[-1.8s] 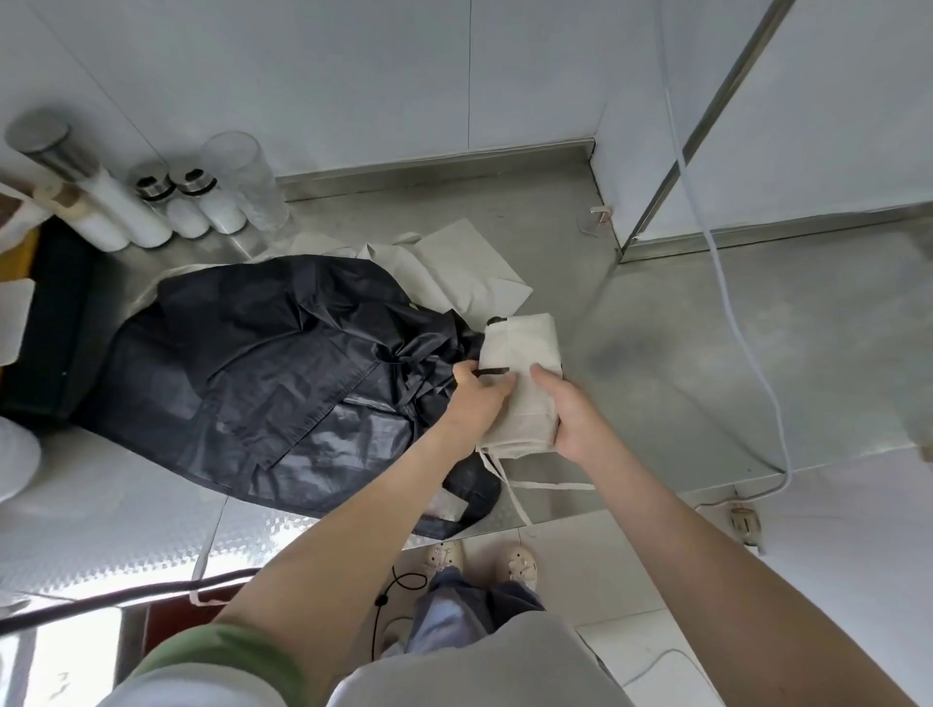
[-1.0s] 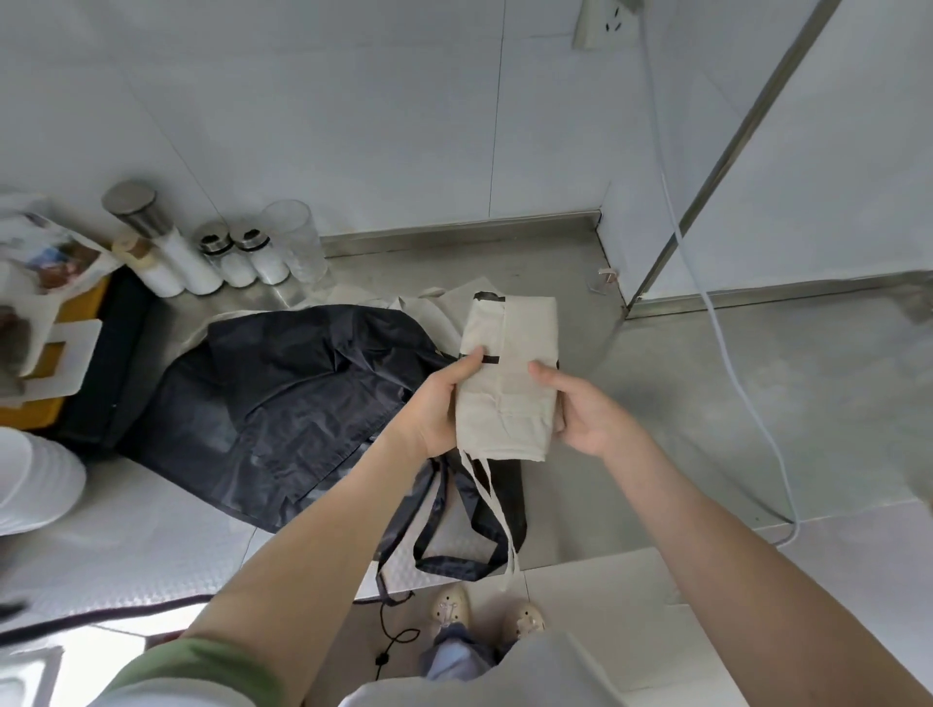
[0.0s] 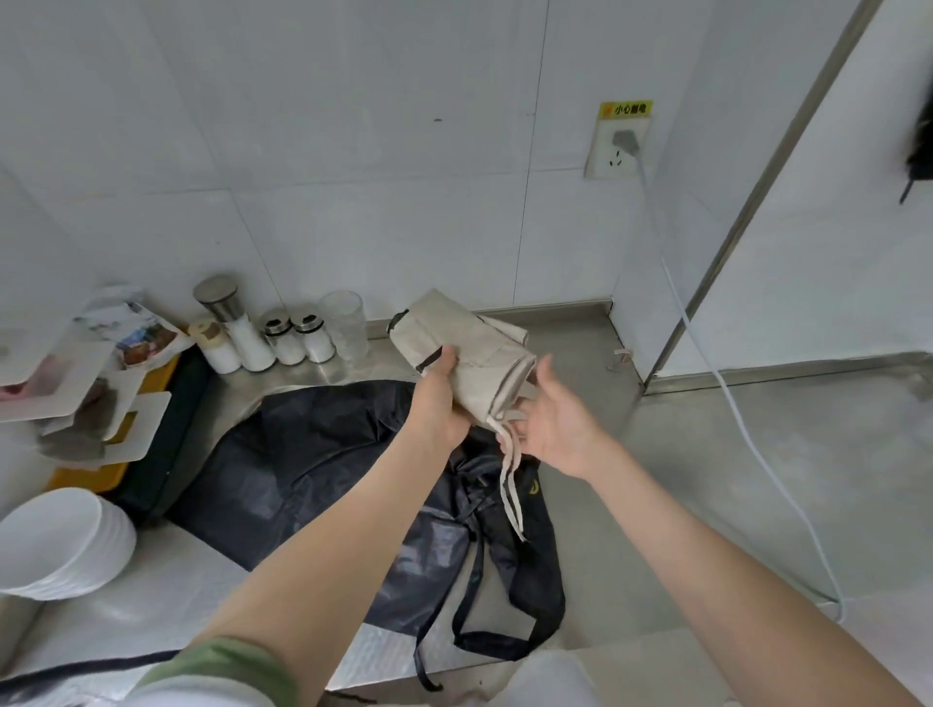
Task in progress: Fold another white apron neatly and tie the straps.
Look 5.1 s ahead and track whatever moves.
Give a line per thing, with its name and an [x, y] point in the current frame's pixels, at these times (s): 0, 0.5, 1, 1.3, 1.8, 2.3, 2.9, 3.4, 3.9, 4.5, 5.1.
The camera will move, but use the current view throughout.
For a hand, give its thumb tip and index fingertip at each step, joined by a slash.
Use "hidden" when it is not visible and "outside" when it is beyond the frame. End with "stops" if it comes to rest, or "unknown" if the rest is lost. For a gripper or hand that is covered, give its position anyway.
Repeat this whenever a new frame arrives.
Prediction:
white apron with black utensil print: [464, 354] [444, 354] [472, 344] [497, 351] [503, 361] [522, 384] [503, 486] [508, 494] [503, 495] stops
left hand: [460, 348]/[479, 356] [441, 351]/[445, 349] [467, 349]/[477, 348] [493, 349]/[504, 345] [454, 323]/[482, 344] [522, 332]/[554, 360] [449, 471]/[431, 450] [485, 498]/[477, 455] [512, 506]/[476, 452] [510, 527]/[475, 460] [485, 482]/[463, 452]
right hand: [533, 356]/[487, 382] [500, 388]/[512, 420] [527, 376]/[529, 386] [540, 341]/[524, 347] [523, 343]/[504, 351] [525, 378]/[519, 338] [564, 488]/[547, 466] [560, 454]/[554, 462] [568, 460]/[570, 476] [563, 465]/[558, 473] [557, 484]/[582, 475]

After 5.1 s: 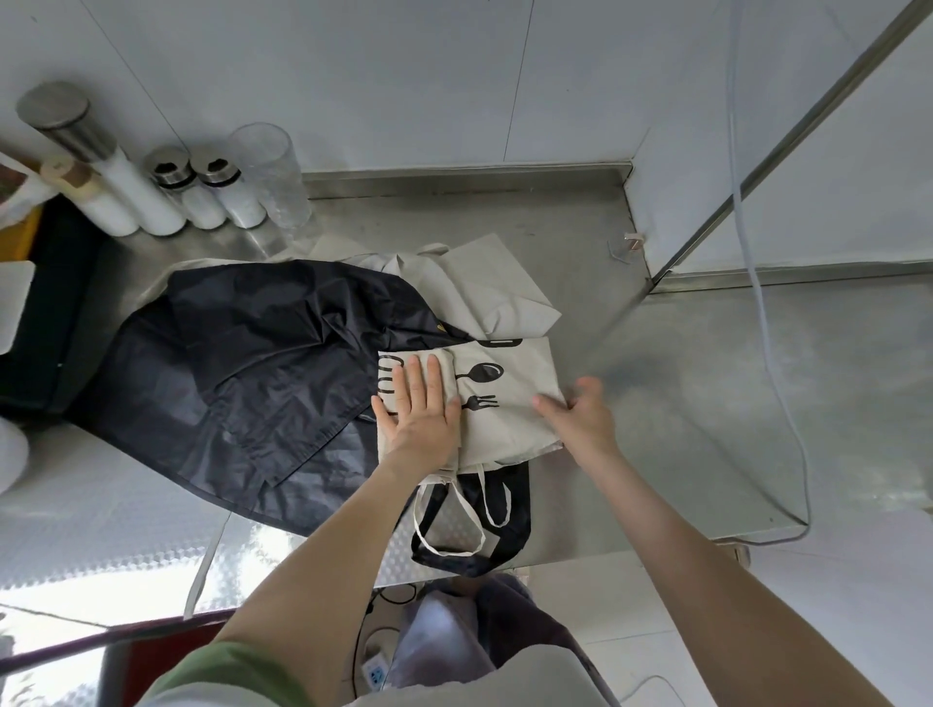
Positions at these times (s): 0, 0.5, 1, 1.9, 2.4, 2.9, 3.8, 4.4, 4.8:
white apron with black utensil print: [468, 408] [470, 410] [426, 408] [445, 411] [465, 401] [478, 391] [486, 377] [450, 277] [390, 244]
left hand: [452, 394]/[428, 357] [444, 394]/[422, 352] [383, 395]/[374, 378] [428, 363]/[445, 384] [460, 374]/[433, 360] [441, 329]/[454, 358] [491, 351]/[462, 358] [473, 269]/[460, 284] [398, 225]/[422, 251]
right hand: [535, 399]/[564, 388] [535, 410]/[531, 397] [437, 407]/[425, 379] [452, 358]/[458, 334] [478, 331]/[489, 344] [498, 271]/[522, 305] [513, 231]/[508, 276] [444, 299]/[465, 258] [508, 261]/[518, 293]

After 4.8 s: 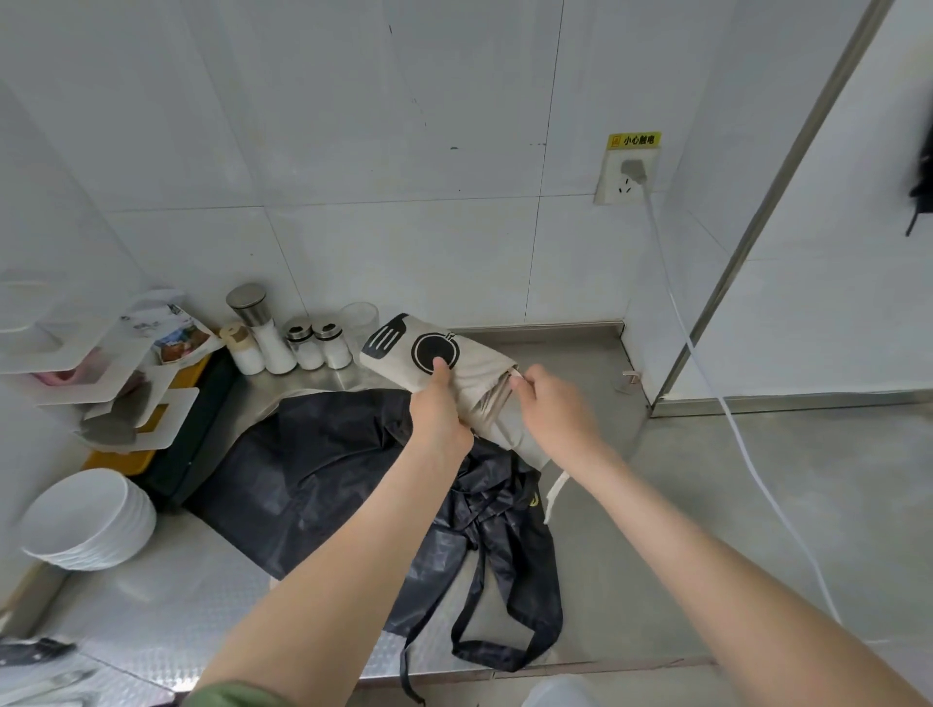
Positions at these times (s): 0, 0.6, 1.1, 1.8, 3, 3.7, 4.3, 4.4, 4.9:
white apron with black utensil print: [442, 364] [446, 366] [468, 350] [448, 347] [463, 334] [472, 317] [476, 308] [481, 307] [525, 340]
left hand: [447, 354]/[461, 373] [448, 361]/[478, 369] [506, 366]/[516, 364] [479, 354]/[488, 353] [469, 334]/[511, 337] [510, 331]/[517, 318] [504, 338]/[514, 327] [510, 340]/[517, 327] [525, 373]/[543, 367]
right hand: [516, 372]/[524, 394] [504, 394]/[512, 420] [512, 387]/[516, 415] [514, 428]/[497, 439] [530, 378]/[512, 358] [530, 346]/[533, 365] [529, 378]/[537, 402] [529, 381]/[535, 398] [532, 343]/[514, 335]

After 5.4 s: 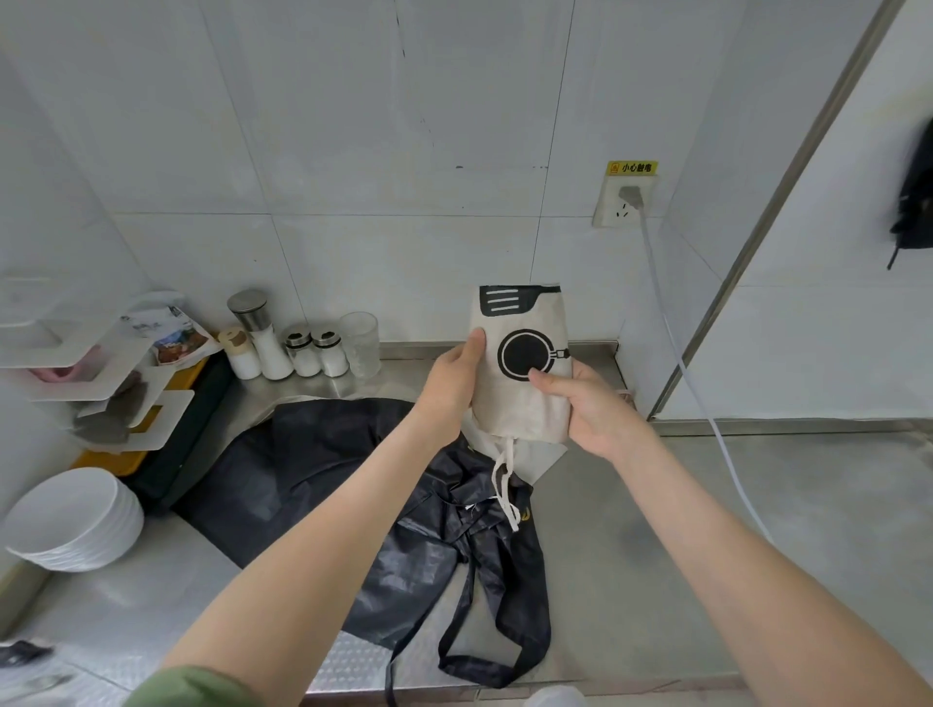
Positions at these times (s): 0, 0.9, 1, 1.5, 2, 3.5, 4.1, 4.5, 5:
white apron with black utensil print: [520, 363] [499, 375] [504, 372] [510, 370] [500, 350] [525, 360] [518, 359] [521, 378] [528, 383]
left hand: [480, 329]/[504, 354] [474, 340]/[490, 355] [479, 330]/[497, 348] [505, 361]/[512, 356] [526, 356]/[535, 362] [512, 360]/[525, 341] [543, 365]/[542, 348] [534, 400]/[540, 374] [501, 375]/[524, 353]
right hand: [524, 372]/[513, 360] [508, 401]/[499, 334] [512, 398]/[503, 329] [516, 373]/[512, 328] [520, 352]/[514, 305] [537, 353]/[530, 334] [516, 339]/[543, 336] [531, 376]/[516, 357] [534, 367]/[525, 349]

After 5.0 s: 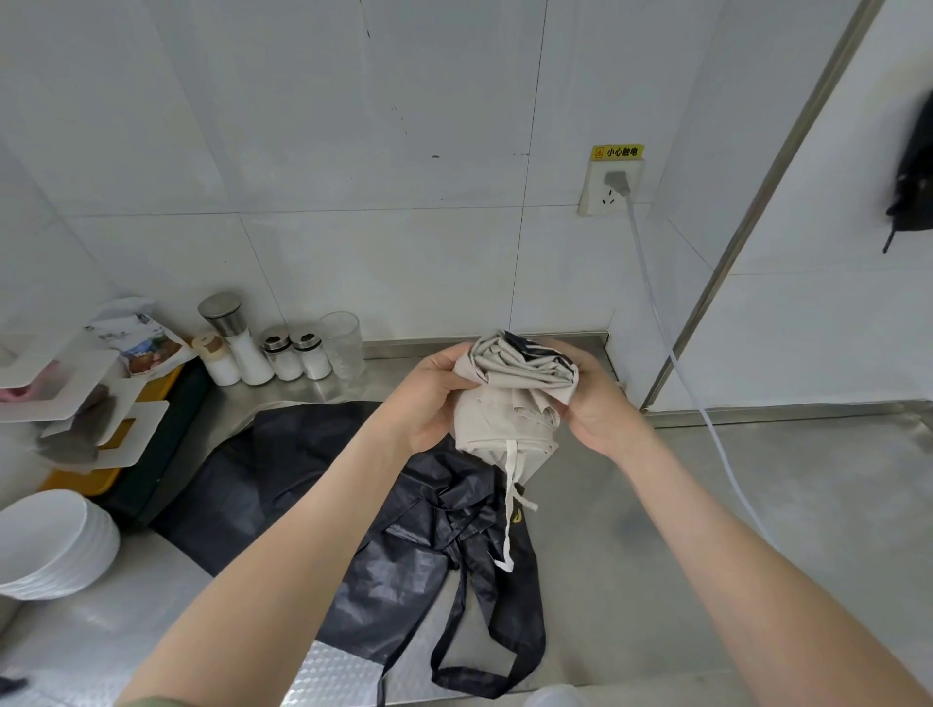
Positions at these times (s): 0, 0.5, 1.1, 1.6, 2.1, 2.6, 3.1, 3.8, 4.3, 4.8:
white apron with black utensil print: [512, 388] [515, 390] [510, 373] [488, 335] [470, 330] [498, 390] [503, 366] [471, 351] [462, 375] [465, 355]
left hand: [484, 380]/[507, 356] [496, 363]/[513, 384] [528, 364]/[526, 366] [491, 344]/[495, 353] [475, 330]/[454, 340] [504, 395]/[494, 367] [488, 363]/[507, 370] [450, 350]/[474, 348] [482, 397]/[473, 387] [435, 364]/[469, 363]
right hand: [518, 371]/[508, 353] [538, 380]/[515, 364] [525, 358]/[508, 365] [542, 334]/[491, 365] [495, 378]/[496, 403] [525, 364]/[532, 381] [521, 384]/[503, 384] [482, 389]/[475, 383] [504, 367]/[508, 331] [487, 390]/[478, 405]

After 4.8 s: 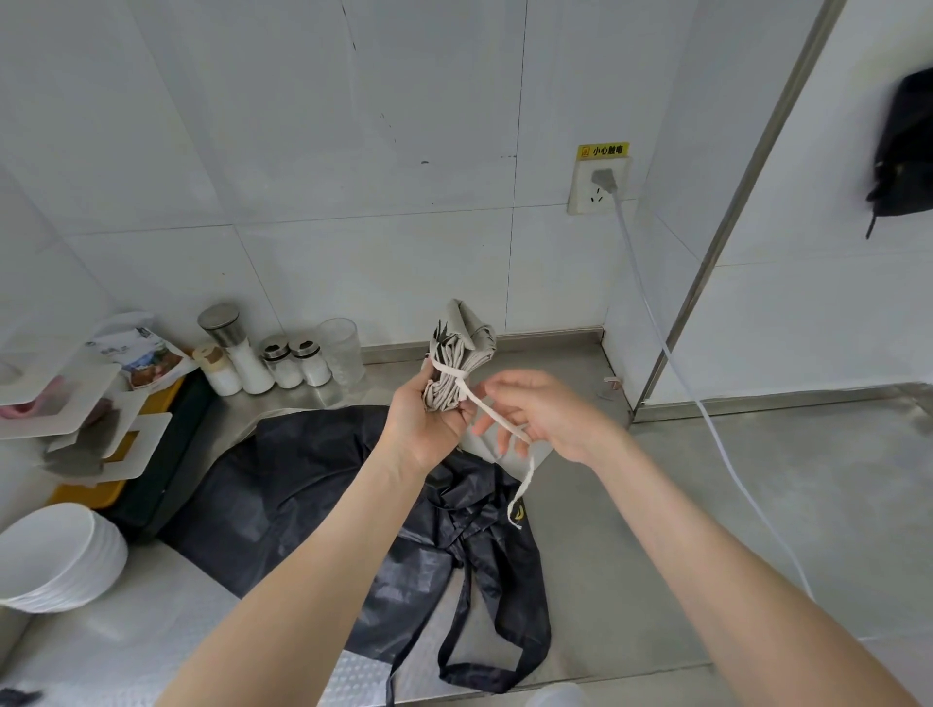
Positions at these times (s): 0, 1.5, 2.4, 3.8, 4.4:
white apron with black utensil print: [459, 354] [484, 459] [491, 381] [459, 452] [461, 469]
left hand: [431, 365]/[465, 363] [485, 431]/[496, 436] [472, 371]/[494, 382] [441, 456]/[436, 418] [437, 446]/[436, 459]
right hand: [482, 388]/[474, 403] [475, 410]/[463, 398] [507, 361]/[490, 352] [467, 431]/[466, 444] [486, 438]/[489, 447]

